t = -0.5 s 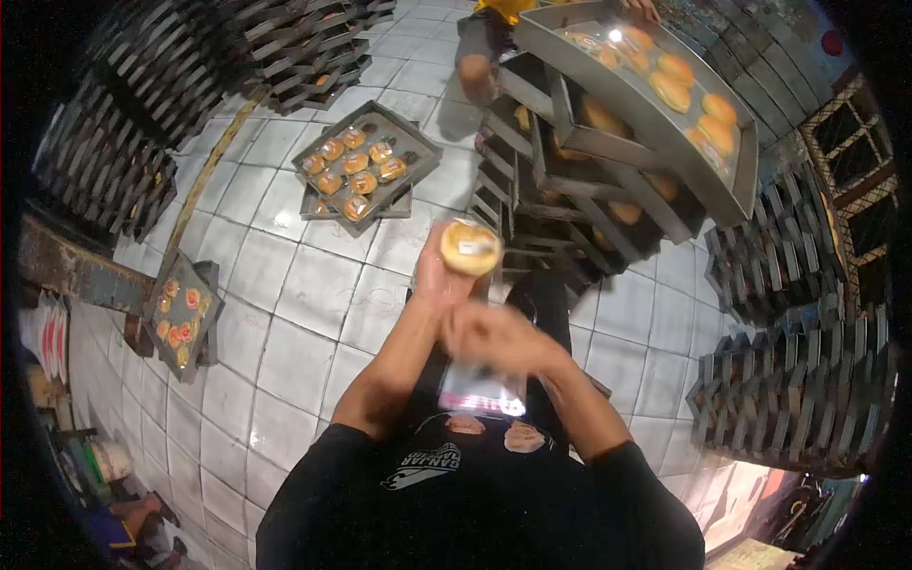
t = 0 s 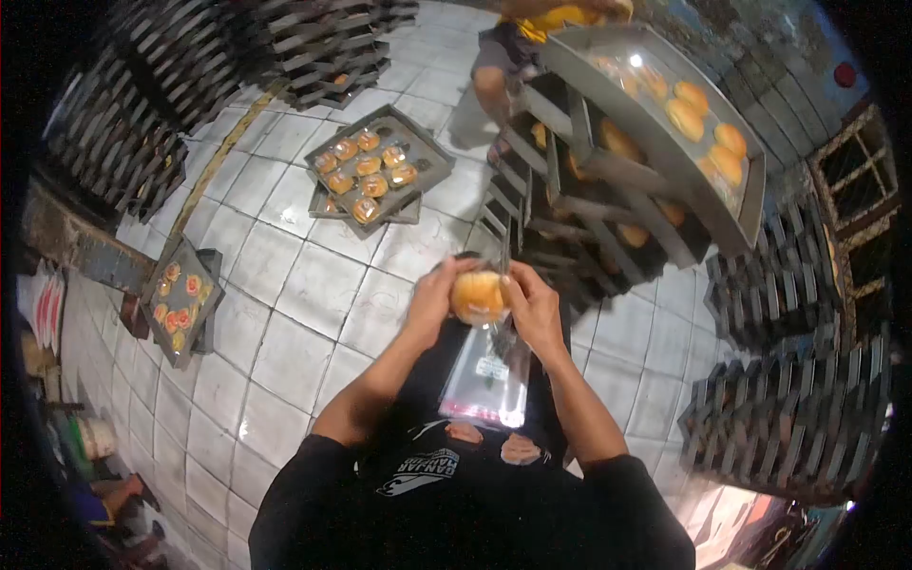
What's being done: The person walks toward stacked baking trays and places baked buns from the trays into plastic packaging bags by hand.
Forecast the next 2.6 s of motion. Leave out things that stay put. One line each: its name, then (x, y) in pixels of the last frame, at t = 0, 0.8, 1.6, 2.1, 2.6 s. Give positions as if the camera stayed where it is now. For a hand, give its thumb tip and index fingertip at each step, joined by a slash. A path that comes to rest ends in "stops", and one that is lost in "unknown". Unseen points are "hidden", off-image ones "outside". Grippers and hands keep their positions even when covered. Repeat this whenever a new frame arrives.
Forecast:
round bun in clear plastic wrapper: (480, 296) (520, 257) (655, 110) stops
empty clear plastic bag with label: hidden hidden (520, 372) (514, 375) (511, 292)
left hand: (456, 262)/(469, 258) (468, 254)/(478, 247) (612, 524)/(680, 492) (490, 360)/(508, 337) (490, 304)/(497, 311)
right hand: (509, 281)/(507, 273) (562, 287)/(555, 286) (557, 356)/(563, 328) (539, 374)/(540, 354) (727, 132)/(729, 127)

